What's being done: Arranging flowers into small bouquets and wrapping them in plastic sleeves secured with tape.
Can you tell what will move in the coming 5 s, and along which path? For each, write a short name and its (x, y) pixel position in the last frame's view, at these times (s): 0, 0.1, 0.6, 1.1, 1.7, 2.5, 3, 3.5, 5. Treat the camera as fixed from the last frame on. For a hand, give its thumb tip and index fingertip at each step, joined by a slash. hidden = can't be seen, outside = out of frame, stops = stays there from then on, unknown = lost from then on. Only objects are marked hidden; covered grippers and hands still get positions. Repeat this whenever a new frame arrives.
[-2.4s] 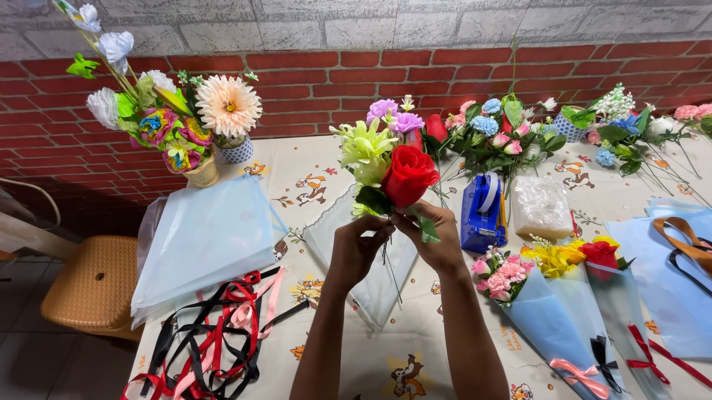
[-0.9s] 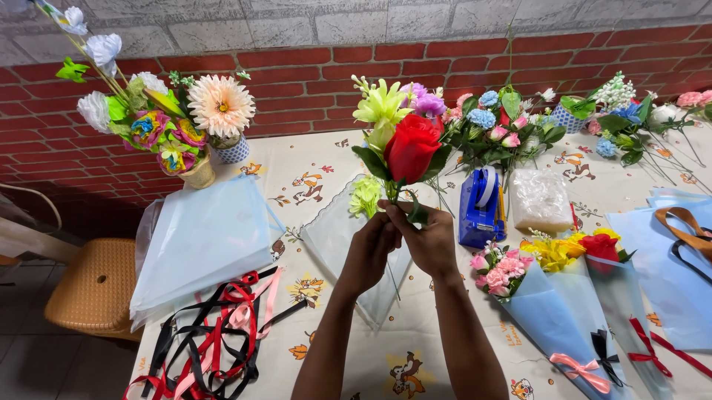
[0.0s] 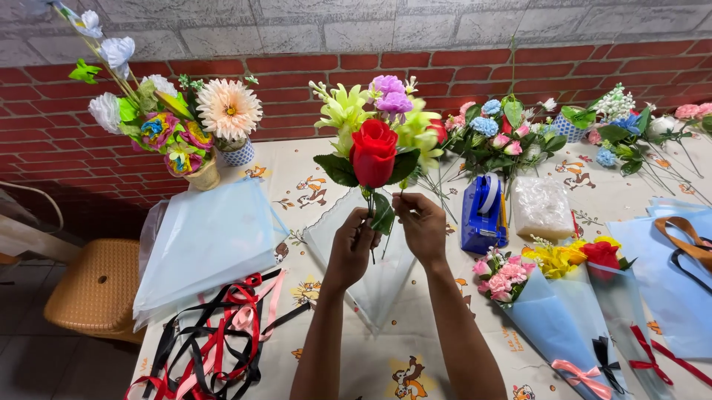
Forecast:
red rose bouquet with green and purple flowers: (376, 150) (378, 151) (407, 163) (415, 158) (421, 172) (407, 169) (398, 168) (405, 166) (344, 171)
left hand: (369, 221)/(383, 221) (370, 222)/(381, 222) (382, 226)/(390, 221) (376, 229)/(379, 221) (388, 223)/(389, 220) (385, 227)/(386, 226) (390, 227)/(389, 230) (389, 231)/(391, 233) (378, 222)/(381, 220)
right hand: (394, 201)/(394, 197) (396, 203)/(397, 200) (398, 211)/(395, 207) (398, 212)/(395, 207) (398, 216)/(398, 213) (388, 217)/(387, 216) (384, 222)/(386, 215) (383, 211)/(380, 223) (376, 226)/(367, 236)

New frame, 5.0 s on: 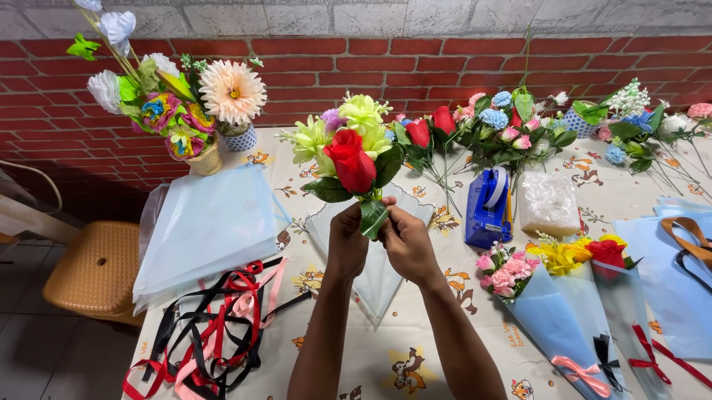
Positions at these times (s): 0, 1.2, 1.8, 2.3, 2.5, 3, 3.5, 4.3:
red rose bouquet with green and purple flowers: (352, 159) (332, 157) (355, 137) (328, 148) (325, 149) (340, 142) (372, 146) (394, 158)
left hand: (386, 212)/(389, 211) (372, 198)/(388, 209) (369, 196)/(391, 202) (353, 196)/(373, 205) (353, 197)/(371, 206) (362, 200)/(378, 212) (376, 208)/(389, 217) (390, 220)/(400, 236)
right hand: (382, 217)/(372, 227) (368, 225)/(358, 238) (378, 211)/(366, 226) (360, 220)/(349, 235) (359, 222)/(348, 236) (366, 215)/(358, 230) (398, 198)/(387, 203) (383, 205)/(378, 211)

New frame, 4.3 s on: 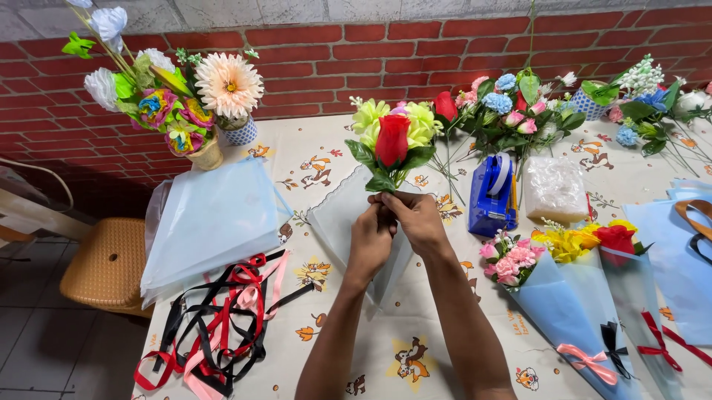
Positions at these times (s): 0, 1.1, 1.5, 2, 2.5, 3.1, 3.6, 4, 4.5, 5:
red rose bouquet with green and purple flowers: (392, 147) (379, 159) (377, 184) (385, 193) (378, 193) (379, 194) (385, 197) (392, 199) stops
left hand: (389, 210)/(400, 226) (377, 208)/(388, 214) (372, 232)/(381, 238) (378, 241)/(388, 248) (374, 242)/(383, 247) (375, 240)/(383, 246) (378, 243)/(388, 249) stops
right hand: (380, 195)/(375, 201) (432, 197)/(426, 212) (509, 205)/(509, 201) (496, 209)/(496, 211) (491, 207)/(496, 210) (493, 234)/(492, 229) (416, 250)/(412, 245) (392, 238)/(393, 229) (386, 237)/(392, 228) (385, 241)/(397, 227)

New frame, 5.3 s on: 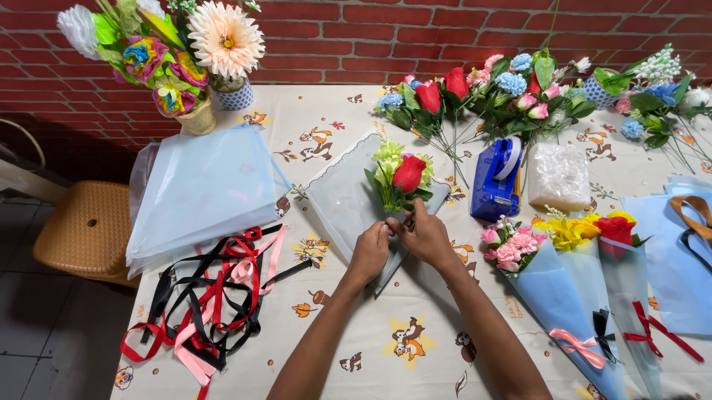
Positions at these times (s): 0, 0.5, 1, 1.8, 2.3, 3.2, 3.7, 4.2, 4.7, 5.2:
red rose bouquet with green and purple flowers: (402, 181) (407, 183) (416, 186) (402, 176) (403, 173) (418, 176) (415, 174) (412, 170) (408, 166) (399, 156)
left hand: (382, 225)/(392, 235) (383, 227)/(391, 237) (385, 231)/(389, 240) (378, 221)/(382, 233) (379, 222)/(382, 238) (395, 229)/(395, 244) (391, 228)/(390, 240) (398, 229)/(406, 236) (389, 227)/(400, 236) (380, 222)/(390, 236)
right hand: (391, 221)/(407, 215) (393, 226)/(386, 221) (402, 228)/(390, 223) (386, 218)/(385, 220) (389, 219)/(386, 220) (393, 222)/(402, 228) (395, 224)/(396, 227) (398, 218)/(396, 224) (394, 217)/(392, 221) (408, 217)/(403, 213)

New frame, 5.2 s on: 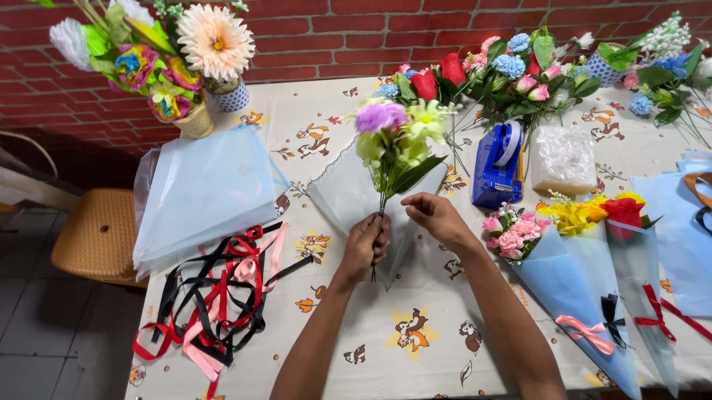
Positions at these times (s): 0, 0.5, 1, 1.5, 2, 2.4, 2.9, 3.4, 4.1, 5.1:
red rose bouquet with green and purple flowers: (394, 148) (406, 151) (414, 154) (421, 164) (403, 160) (400, 162) (406, 165) (402, 164) (403, 160) (407, 150)
left hand: (377, 215)/(387, 229) (387, 218)/(396, 230) (390, 219)/(398, 232) (395, 229)/(394, 240) (396, 220)/(400, 221) (398, 223)/(399, 229) (406, 230)/(403, 238) (401, 225)/(400, 235) (410, 232)/(404, 232) (414, 237)/(411, 234)
right hand: (407, 209)/(402, 205) (393, 210)/(392, 206) (395, 214)/(399, 213) (400, 225)/(404, 226) (395, 211)/(398, 213) (394, 213)/(394, 211) (401, 220)/(401, 223) (395, 209)/(396, 222) (398, 204)/(398, 215) (402, 201)/(403, 209)

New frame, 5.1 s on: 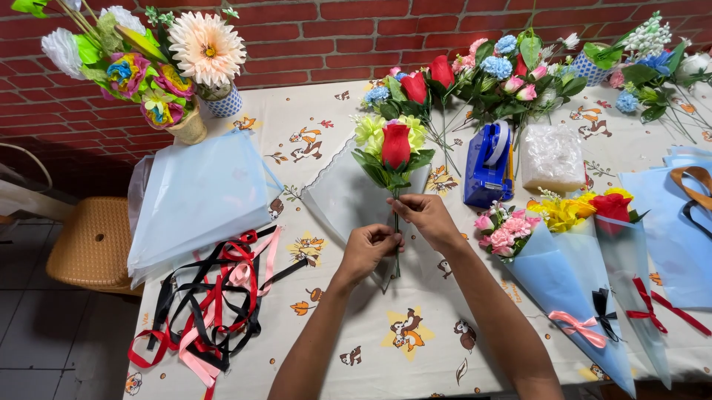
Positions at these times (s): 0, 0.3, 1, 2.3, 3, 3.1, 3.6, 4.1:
red rose bouquet with green and purple flowers: (394, 152) (385, 146) (399, 138) (392, 137) (394, 137) (395, 137) (404, 143) (406, 142)
left hand: (404, 237)/(401, 235) (395, 229)/(394, 227) stops
right hand: (390, 202)/(392, 210) (378, 218)/(383, 220) (386, 206)/(387, 203) (490, 184)/(490, 182) (498, 198)/(495, 198) (497, 192)/(497, 186) (402, 226)/(397, 196) (398, 220)/(397, 201)

